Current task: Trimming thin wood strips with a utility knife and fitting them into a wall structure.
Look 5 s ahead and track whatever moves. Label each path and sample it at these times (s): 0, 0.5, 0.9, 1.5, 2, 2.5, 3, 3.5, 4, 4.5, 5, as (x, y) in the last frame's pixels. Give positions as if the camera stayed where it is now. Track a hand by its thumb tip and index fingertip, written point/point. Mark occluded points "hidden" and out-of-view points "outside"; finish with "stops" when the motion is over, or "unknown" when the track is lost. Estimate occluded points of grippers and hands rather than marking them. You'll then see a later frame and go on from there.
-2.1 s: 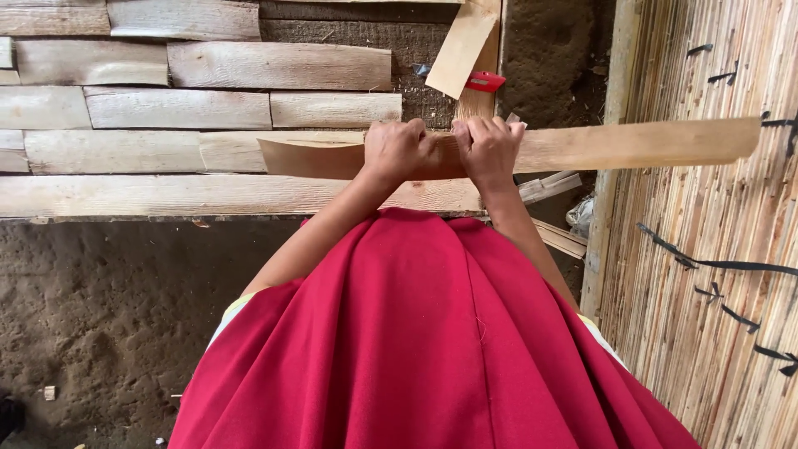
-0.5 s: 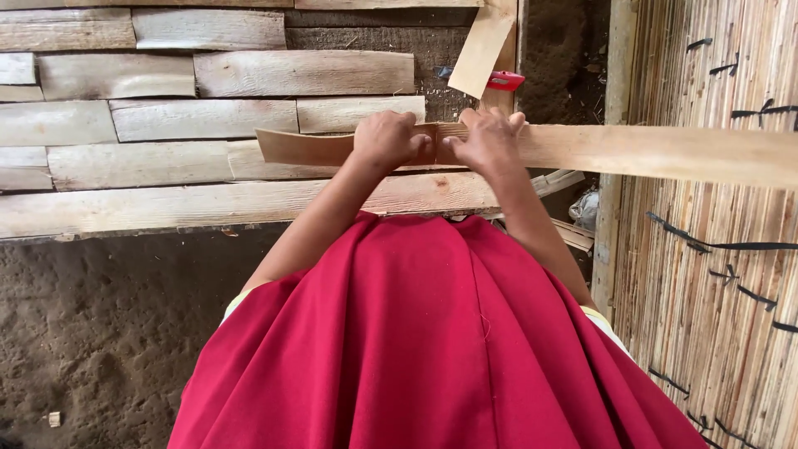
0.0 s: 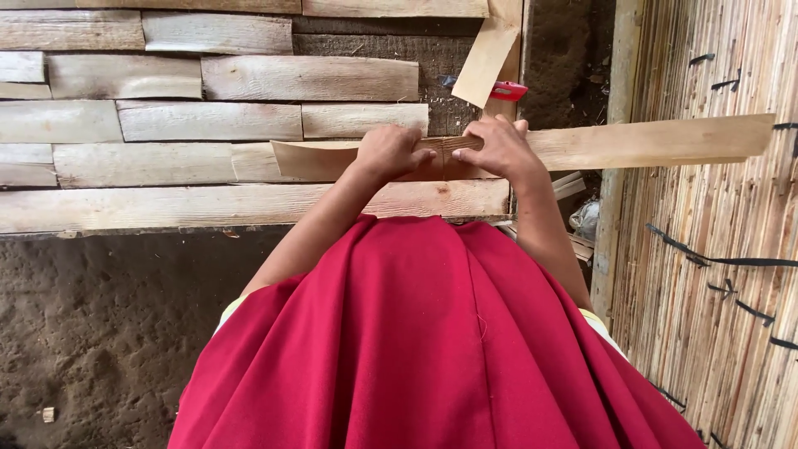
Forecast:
long tan wood strip: (555, 148) (485, 163) (490, 162) (501, 161) (512, 163) stops
red utility knife: (503, 91) (498, 90) (484, 87) (485, 96) (454, 164) (442, 178) (443, 181) (449, 183) (439, 192) (430, 195) (429, 191)
left hand: (430, 153)/(411, 150) (438, 161)/(419, 158) (428, 159)/(413, 156) (422, 160)/(408, 149) (422, 160)/(417, 153) (419, 174)/(417, 171) (424, 176)/(420, 174) (431, 193)/(427, 167) (415, 213)/(413, 181) (414, 216)/(409, 191) (413, 214)/(408, 190)
right hand: (455, 153)/(466, 146) (484, 102)/(498, 92) (474, 96)/(478, 87) (475, 102)/(484, 95) (447, 171)/(459, 169) (436, 191)/(446, 184) (437, 191)/(447, 183) (444, 194)/(451, 185) (436, 200)/(443, 195) (427, 201)/(438, 200) (432, 198)/(434, 197)

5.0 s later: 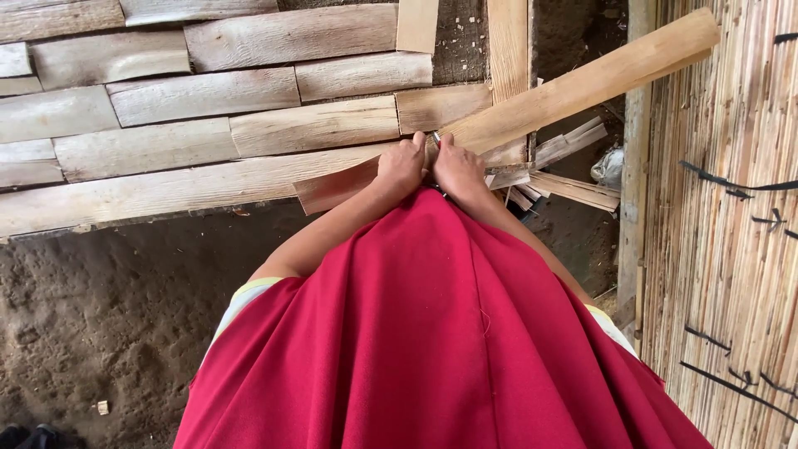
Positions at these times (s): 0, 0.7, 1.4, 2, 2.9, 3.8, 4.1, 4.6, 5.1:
long tan wood strip: (530, 110) (531, 110) (537, 109) (534, 109) (549, 97) (639, 104) (585, 123) (593, 99) (612, 99)
red utility knife: (439, 143) (440, 152) (449, 160) (453, 148) (470, 64) stops
brown wood strip offcut: hidden hidden hidden hidden hidden (384, 131) (416, 102) (353, 64) (512, 101)
left hand: (425, 173)/(417, 148) (425, 169)/(416, 145) (432, 172)/(417, 141) (432, 173)/(416, 144) (435, 136)/(425, 126) (417, 84)/(423, 80) (406, 41)/(412, 34) (272, 26)/(272, 13) (405, 42)/(407, 33)
right hand: (442, 151)/(445, 151) (444, 159)/(448, 155) (444, 168)/(454, 164) (447, 151)/(454, 158) (462, 125)/(478, 105) (513, 46)/(519, 34) (509, 41)/(512, 31) (536, 42)/(539, 31) (604, 79)/(611, 63)

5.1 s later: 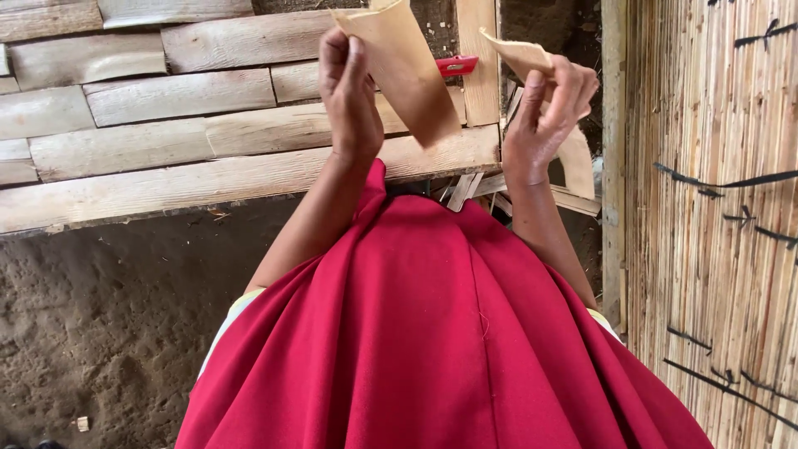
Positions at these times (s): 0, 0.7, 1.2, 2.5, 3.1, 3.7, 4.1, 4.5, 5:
long tan wood strip: (555, 94) (636, 139) (509, 81) (287, 71) (290, 62) (303, 46) (297, 59) (342, 96) (356, 120)
red utility knife: (454, 66) (454, 66) hidden (422, 75) (425, 14) outside (469, 14) (439, 77) (425, 54)
short pale wood piece: (386, 10) (386, 10) (386, 10) (386, 10) outside (462, 2) outside stops
brown wood strip offcut: (399, 72) (550, 238) hidden hidden hidden hidden hidden hidden hidden
left hand: (356, 42)/(357, 34) (510, 146)/(508, 94) (458, 83)/(453, 61) (317, 87)/(271, 36) (322, 74)/(271, 33) (326, 61)/(275, 22) (325, 67)/(275, 27) (363, 119)/(333, 83) (377, 138)/(355, 103)
right hand: (545, 75)/(551, 60) (654, 163)/(656, 155) (623, 76)/(634, 73) (434, 84)/(428, 68) (403, 6)/(410, 11) (482, 9)/(483, 1) (447, 24)/(455, 18) (413, 74)/(417, 71) (415, 65)/(424, 54)

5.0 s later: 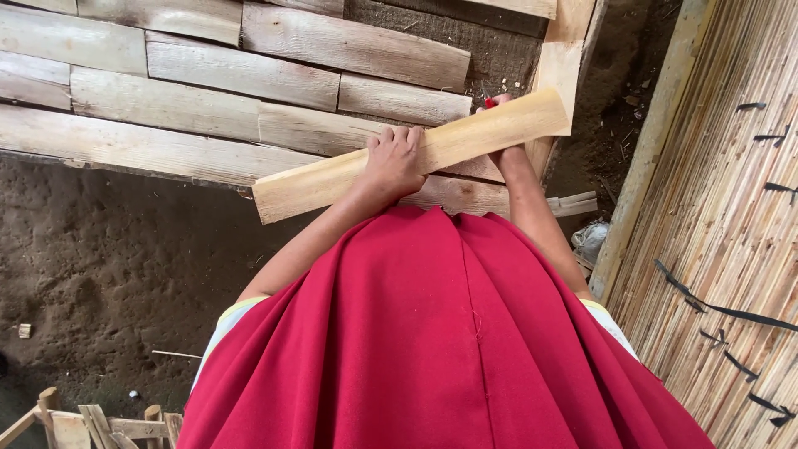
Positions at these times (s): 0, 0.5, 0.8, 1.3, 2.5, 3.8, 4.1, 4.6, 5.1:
long tan wood strip: (411, 155) (411, 153) (412, 148) (416, 141) (374, 116) (374, 98) stops
red utility knife: (491, 106) (487, 98) (485, 94) (486, 91) (543, 134) (534, 130) (530, 129) (517, 121) (515, 121)
left hand: (426, 178)/(417, 139) (427, 177)/(416, 135) (426, 174)/(417, 131) (425, 167)/(420, 122) (421, 146)/(440, 94) (420, 137)/(438, 84) stops
right hand: (479, 113)/(491, 107) (474, 105)/(490, 90) (472, 103)/(487, 87) (472, 102)/(486, 86) (522, 126)/(530, 132) (514, 131)/(521, 127) (513, 131)/(520, 124) (502, 130)/(515, 114) (499, 125)/(517, 113)

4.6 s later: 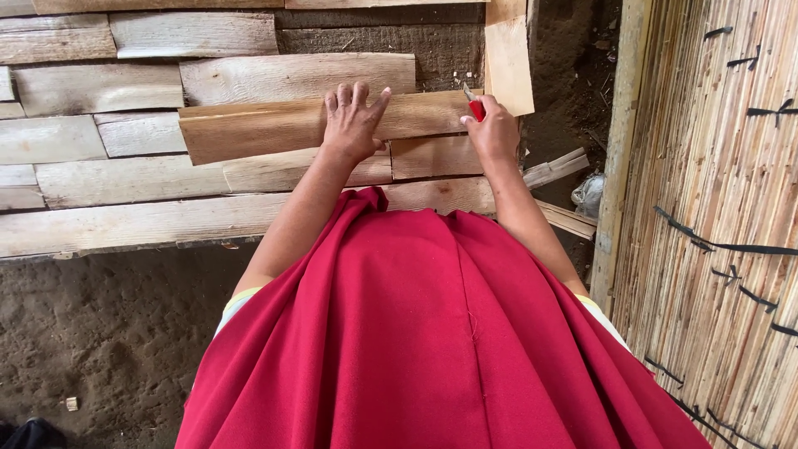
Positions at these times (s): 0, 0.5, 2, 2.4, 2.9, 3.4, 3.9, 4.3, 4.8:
red utility knife: (478, 110) (475, 111) (449, 138) (444, 137) (446, 139) (443, 159) (440, 176) (449, 152) (441, 140)
left hand: (382, 149)/(385, 95) (382, 150)/(385, 90) (404, 136)/(417, 124) stops
right hand: (465, 122)/(474, 103) (460, 118)/(475, 103) (430, 119)/(440, 117) (429, 112)/(437, 110) (427, 114)/(435, 108) (430, 137)/(432, 133) (428, 156)/(432, 154) (438, 128)/(444, 130) (428, 115)/(434, 114)

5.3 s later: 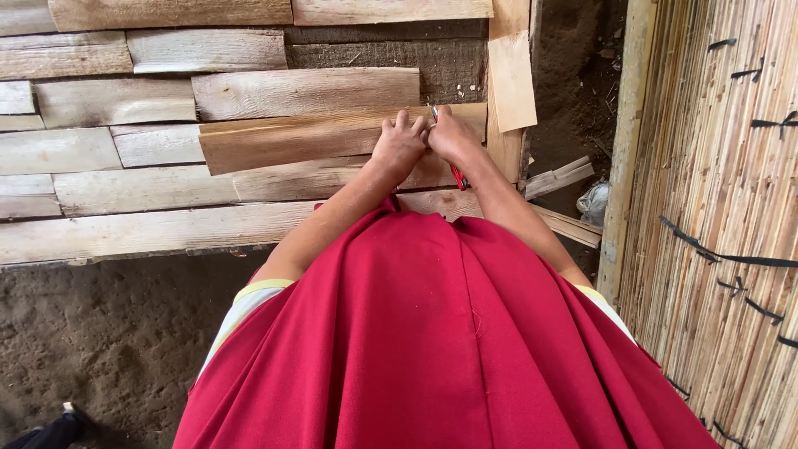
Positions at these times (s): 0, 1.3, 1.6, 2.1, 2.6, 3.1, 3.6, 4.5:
red utility knife: (451, 155) (450, 153) (448, 150) (450, 152) (449, 182) (447, 151) (448, 153) (448, 178)
right hand: (432, 124)/(437, 120) (437, 128)/(444, 129) (432, 128)/(441, 126) (431, 129)/(439, 123) (437, 159)/(443, 155) (435, 125)/(444, 122) (431, 129)/(439, 126) (440, 163)/(446, 163)

